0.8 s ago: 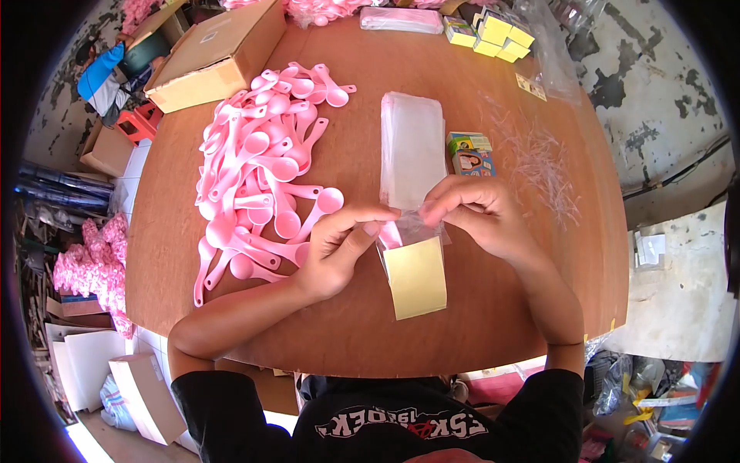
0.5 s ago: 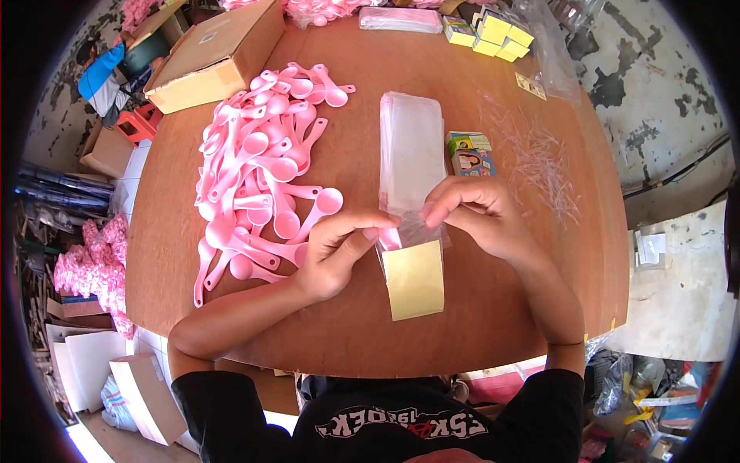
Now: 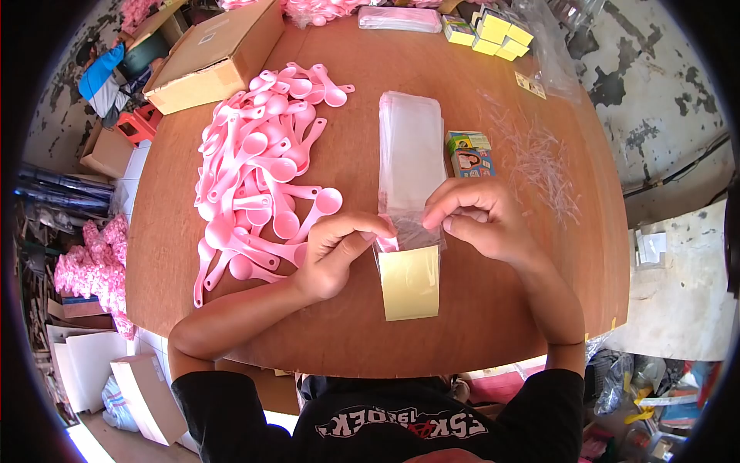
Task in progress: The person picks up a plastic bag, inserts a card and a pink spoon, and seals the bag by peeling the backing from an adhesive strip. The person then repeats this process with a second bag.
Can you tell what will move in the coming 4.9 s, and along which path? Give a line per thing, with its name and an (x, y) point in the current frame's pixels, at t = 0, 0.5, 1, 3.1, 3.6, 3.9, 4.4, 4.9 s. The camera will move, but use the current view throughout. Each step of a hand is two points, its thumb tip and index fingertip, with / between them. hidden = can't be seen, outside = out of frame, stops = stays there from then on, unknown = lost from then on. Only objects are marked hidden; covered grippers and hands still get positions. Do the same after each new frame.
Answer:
left hand: (365, 228)/(387, 231) (375, 237)/(386, 231) (387, 248)/(386, 232) unknown
right hand: (447, 220)/(432, 223) (452, 220)/(430, 225) (417, 239)/(433, 224) unknown

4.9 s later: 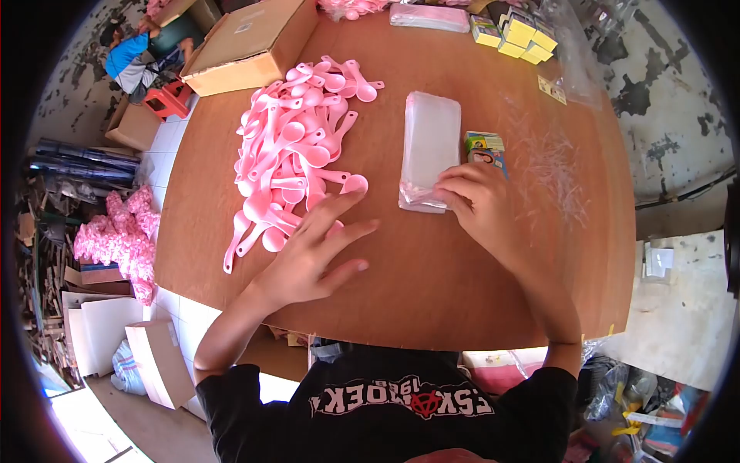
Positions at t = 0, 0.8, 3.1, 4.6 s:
left hand: (360, 259)/(370, 219) (413, 162)/(428, 140) unknown
right hand: (440, 191)/(446, 185) (462, 171)/(461, 170) unknown

